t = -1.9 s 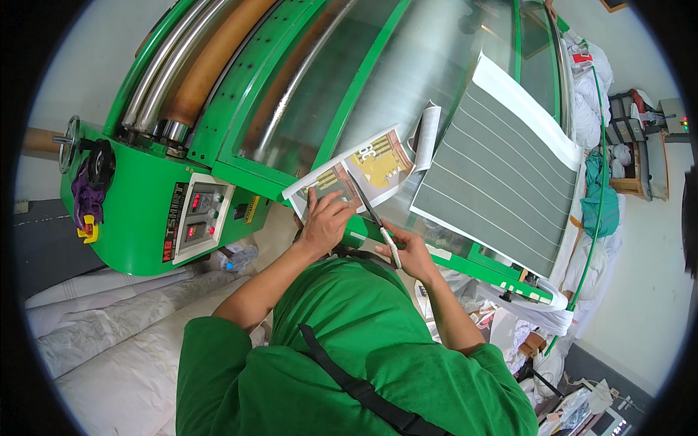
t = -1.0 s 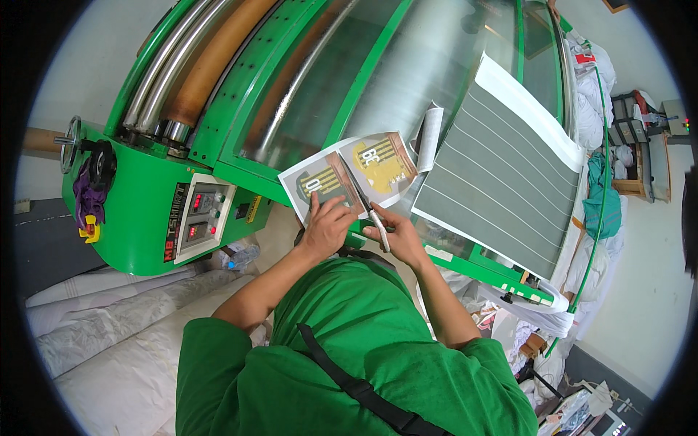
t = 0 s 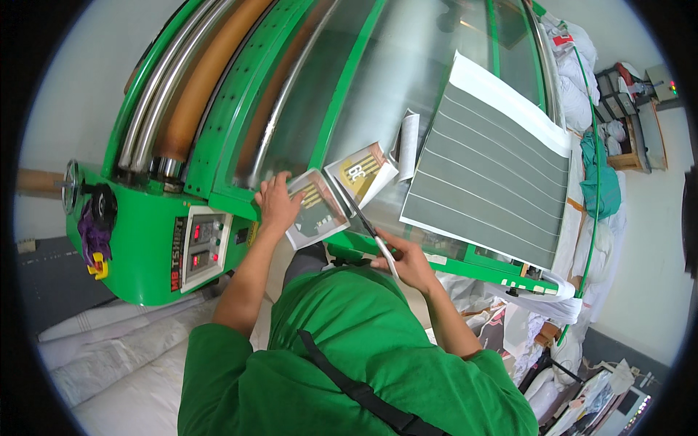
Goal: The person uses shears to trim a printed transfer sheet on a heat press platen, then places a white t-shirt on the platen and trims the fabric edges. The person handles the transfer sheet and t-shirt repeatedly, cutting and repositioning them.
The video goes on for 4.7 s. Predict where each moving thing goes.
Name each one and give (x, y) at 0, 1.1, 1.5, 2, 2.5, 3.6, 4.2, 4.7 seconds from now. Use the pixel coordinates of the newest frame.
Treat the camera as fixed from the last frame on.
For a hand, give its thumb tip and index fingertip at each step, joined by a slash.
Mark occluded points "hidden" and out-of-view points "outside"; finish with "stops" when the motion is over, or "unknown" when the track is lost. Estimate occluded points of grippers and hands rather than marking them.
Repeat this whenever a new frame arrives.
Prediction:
white-handled shears: (374, 235) (380, 239) (381, 216) (390, 233) stops
small transfer sheets printed with numbers: (314, 207) (310, 136) (307, 119) (329, 175) (384, 203) (461, 361) (488, 336) (486, 332)
curled dark-printed transfer paper: (408, 145) (408, 145) (408, 145) (408, 130) (428, 223) hidden hidden hidden
left hand: (301, 195)/(292, 181) (302, 125)/(310, 123) (298, 132)/(305, 121) (304, 154)/(323, 145) (391, 186)/(397, 183) (480, 345)/(482, 340) (507, 325)/(510, 313) (479, 326)/(477, 324)
right hand: (372, 264)/(377, 230) (386, 279)/(391, 247) (389, 248)/(391, 225) (409, 154)/(424, 131) (412, 241)/(422, 216) (482, 360)/(484, 353) (496, 340)/(502, 335) (499, 337)/(502, 337)

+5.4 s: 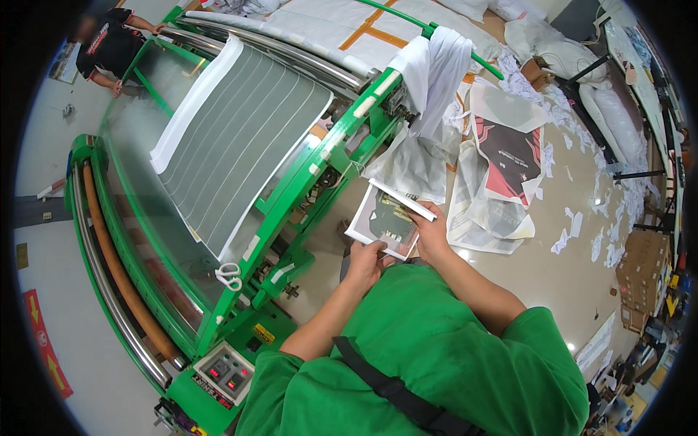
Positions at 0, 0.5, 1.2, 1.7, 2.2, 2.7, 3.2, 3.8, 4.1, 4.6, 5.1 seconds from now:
small transfer sheets printed with numbers: (389, 220) (357, 261) (292, 317) (280, 380) (266, 326) (303, 281) (317, 282) (300, 289) (298, 302) (278, 309) (280, 308)
black binder clip with paper slips: hidden hidden hidden hidden hidden (344, 245) (339, 264) (327, 283) (312, 274) (301, 291) (300, 290)
left hand: (385, 239)/(380, 227) (337, 276)/(342, 267) (287, 337)/(287, 327) (277, 394)/(271, 389) (262, 336)/(258, 326) (272, 288)/(280, 272) (311, 263)/(309, 225) (293, 281)/(299, 265) (284, 285)/(291, 277) (261, 297)/(267, 287) (269, 292)/(277, 284)
right hand: (408, 211)/(412, 205) (386, 250)/(387, 243) (317, 250)/(317, 248) (310, 203)/(316, 198) (312, 225)/(319, 220) (348, 255)/(351, 232) (338, 278)/(345, 248) (320, 299)/(328, 268) (305, 293)/(316, 267) (292, 299)/(298, 287) (287, 300)/(290, 284)

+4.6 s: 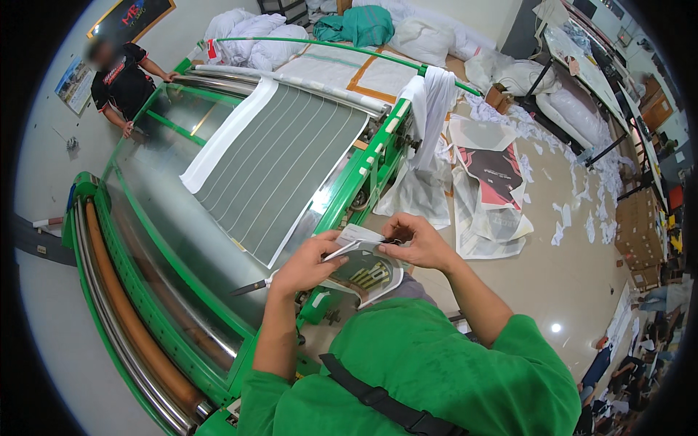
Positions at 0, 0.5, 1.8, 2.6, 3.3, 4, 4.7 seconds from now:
small transfer sheets printed with numbers: (364, 270) (368, 266) (368, 275) (353, 274) (345, 281) hidden hidden
black binder clip with paper slips: (389, 240) (392, 233) (389, 236) (383, 237) (357, 249) hidden hidden
left hand: (346, 261)/(349, 253) (355, 253)/(358, 249) (356, 253)/(363, 240) (338, 256)/(352, 243) (328, 261)/(337, 256) (256, 266)/(247, 269) (251, 257)/(253, 264)
right hand: (382, 250)/(385, 239) (380, 247)/(381, 232) (382, 248)/(380, 244) (392, 236)/(387, 220) (377, 264)/(372, 255) (346, 219)/(348, 214) (354, 146)/(352, 140)

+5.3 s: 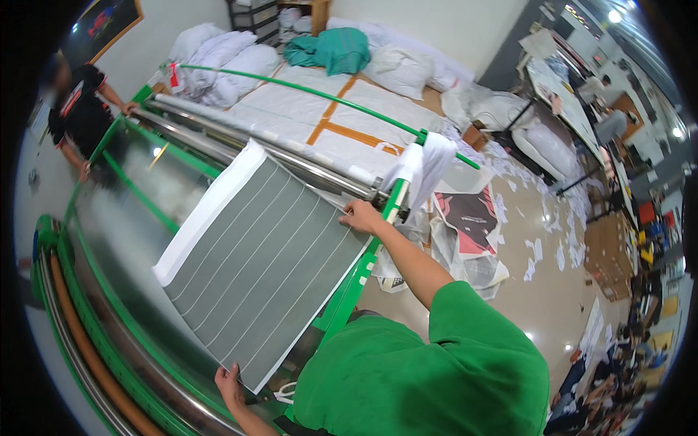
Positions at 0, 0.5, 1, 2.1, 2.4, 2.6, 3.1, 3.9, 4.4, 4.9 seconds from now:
large grey striped transfer sheet: (260, 265) (261, 267) (263, 254) (235, 269) stops
white fabric piece: (410, 169) (410, 169) (407, 169) (309, 218) (290, 281) (286, 286) (295, 287) (151, 252) (244, 276) (254, 270)
left hand: (231, 362)/(232, 364) (223, 368)/(220, 370) (207, 354)/(199, 354) (330, 281)/(326, 262) (293, 291)/(302, 292) (313, 306)/(318, 307) (318, 307)/(316, 294) (89, 323)/(91, 302) (259, 343)/(261, 330) (291, 326)/(294, 320)
right hand: (339, 217)/(350, 215) (350, 250)/(364, 246) (403, 181)/(419, 175) (339, 251)/(315, 237) (325, 270)/(326, 268) (327, 274)/(318, 271) (337, 276)/(293, 260) (177, 125)/(165, 118) (292, 230)/(278, 218) (313, 249)/(307, 235)

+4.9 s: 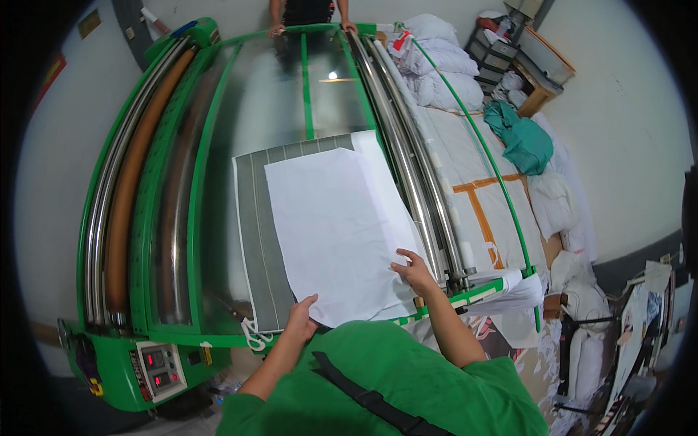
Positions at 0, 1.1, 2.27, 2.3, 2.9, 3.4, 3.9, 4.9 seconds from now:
large grey striped transfer sheet: (316, 229) (316, 229) (316, 229) (316, 229) (316, 229) (316, 229) (313, 222) (308, 210)
white fabric piece: (338, 234) (337, 238) (504, 282) stops
white fabric piece: (526, 291) (526, 291) (526, 291) (526, 291) (518, 301) (554, 333) (583, 376) (532, 385)
left hand: (316, 295)/(322, 294) (302, 300)/(308, 297) (510, 238)/(507, 239) (512, 241)/(508, 241) (487, 300)/(490, 275) (513, 363)/(523, 335) (485, 352)/(488, 345) (271, 241)/(246, 216)
right hand: (391, 267)/(396, 253) (389, 278)/(389, 265) (496, 321)/(506, 307) (497, 321)/(507, 308) (514, 308)/(514, 311) (565, 334)/(564, 322) (609, 389)/(611, 382) (609, 394)/(600, 396)

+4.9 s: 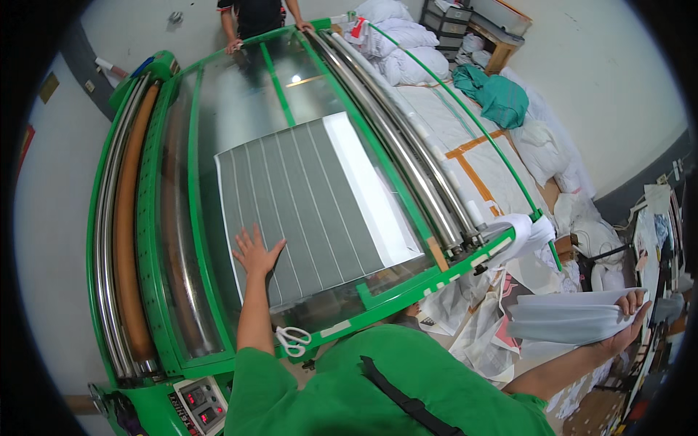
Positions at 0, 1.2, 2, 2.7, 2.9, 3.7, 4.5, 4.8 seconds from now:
large grey striped transfer sheet: (311, 207) (290, 214) (302, 206) (307, 207) (302, 210) (290, 214) stops
white fabric piece: (573, 316) (535, 296) (513, 306) (525, 307) (521, 306) (429, 265) stops
left hand: (284, 245)/(252, 227) (228, 252)/(219, 254) (236, 238)/(229, 235) (237, 235)/(231, 236) (230, 237)/(224, 237) (227, 262)/(222, 258) stops
right hand: (647, 302)/(639, 307) (627, 273)/(620, 275) (619, 282)/(611, 288) (620, 291)/(611, 295) (618, 290)/(609, 292) (380, 250)/(400, 238) (391, 243)/(398, 244) (392, 241)/(402, 241)

